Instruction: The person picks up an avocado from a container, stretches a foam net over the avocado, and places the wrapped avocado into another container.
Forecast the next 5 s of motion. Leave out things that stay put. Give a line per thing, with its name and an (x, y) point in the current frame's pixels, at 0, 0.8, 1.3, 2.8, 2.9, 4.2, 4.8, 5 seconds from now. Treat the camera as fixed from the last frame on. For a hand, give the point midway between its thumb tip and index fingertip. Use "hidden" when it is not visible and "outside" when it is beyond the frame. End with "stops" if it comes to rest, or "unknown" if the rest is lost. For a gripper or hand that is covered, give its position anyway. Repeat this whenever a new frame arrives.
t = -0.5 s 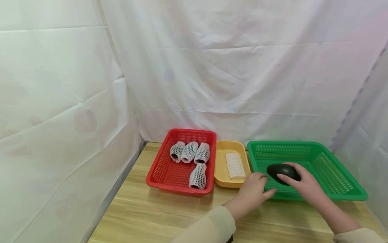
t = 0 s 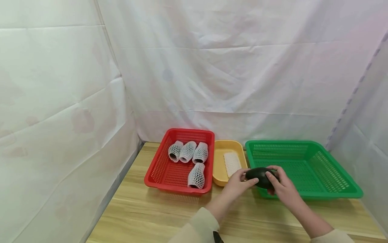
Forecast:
dark green avocado: (262, 178) (244, 193) (237, 198) (230, 194) (230, 194) stops
left hand: (257, 176) (238, 190) (232, 195) (224, 191) (224, 191) (221, 191) (223, 198) (224, 202)
right hand: (268, 171) (245, 190) (242, 194) (239, 195) (239, 195) (242, 194) (244, 200) (243, 200)

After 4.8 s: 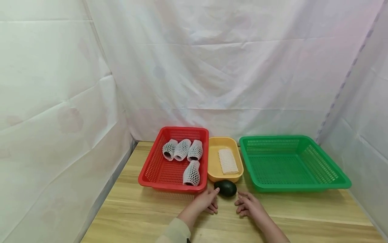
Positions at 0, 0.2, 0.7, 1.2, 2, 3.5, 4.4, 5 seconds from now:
white foam net sleeve: (228, 161) (228, 161) (228, 161) (228, 161) (228, 161) (229, 155) (229, 163) (226, 177)
left hand: (218, 195) (220, 198) (234, 185) (233, 181) (233, 179) (232, 164) (222, 163) (211, 175)
right hand: (240, 196) (238, 196) (237, 193) (238, 198) (239, 204) (238, 207) (238, 187) (233, 185)

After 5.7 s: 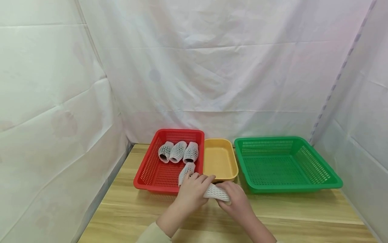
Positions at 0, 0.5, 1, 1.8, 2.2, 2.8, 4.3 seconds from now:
dark green avocado: (222, 190) (222, 190) (226, 189) (225, 196) (229, 189) (231, 184) (218, 186)
white foam net sleeve: (214, 192) (209, 187) (208, 189) (206, 189) (205, 189) (203, 187) (210, 187)
left hand: (211, 188) (204, 186) (203, 188) (201, 189) (201, 189) (199, 187) (207, 187)
right hand: (217, 194) (228, 189) (225, 189) (226, 196) (232, 190) (238, 181) (226, 184)

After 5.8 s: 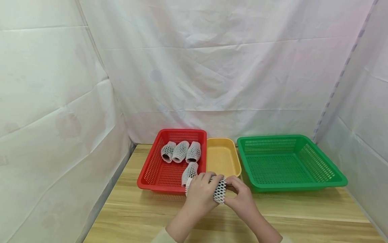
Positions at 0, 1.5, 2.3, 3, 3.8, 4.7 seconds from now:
dark green avocado: (218, 190) (226, 177) (224, 175) (222, 175) (191, 174) (166, 166)
white foam net sleeve: (217, 190) (223, 175) (222, 169) (222, 172) (191, 171) (167, 162)
left hand: (222, 187) (209, 177) (212, 175) (210, 175) (192, 171) (166, 163)
right hand: (221, 193) (233, 179) (229, 179) (236, 178) (203, 188) (188, 195)

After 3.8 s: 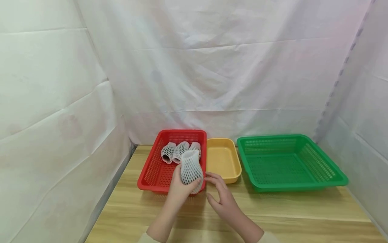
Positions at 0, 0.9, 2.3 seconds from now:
dark green avocado: (192, 174) (166, 166) hidden
white foam net sleeve: (191, 171) (167, 163) hidden
left hand: (192, 172) (166, 163) unknown
right hand: (203, 188) (189, 196) unknown

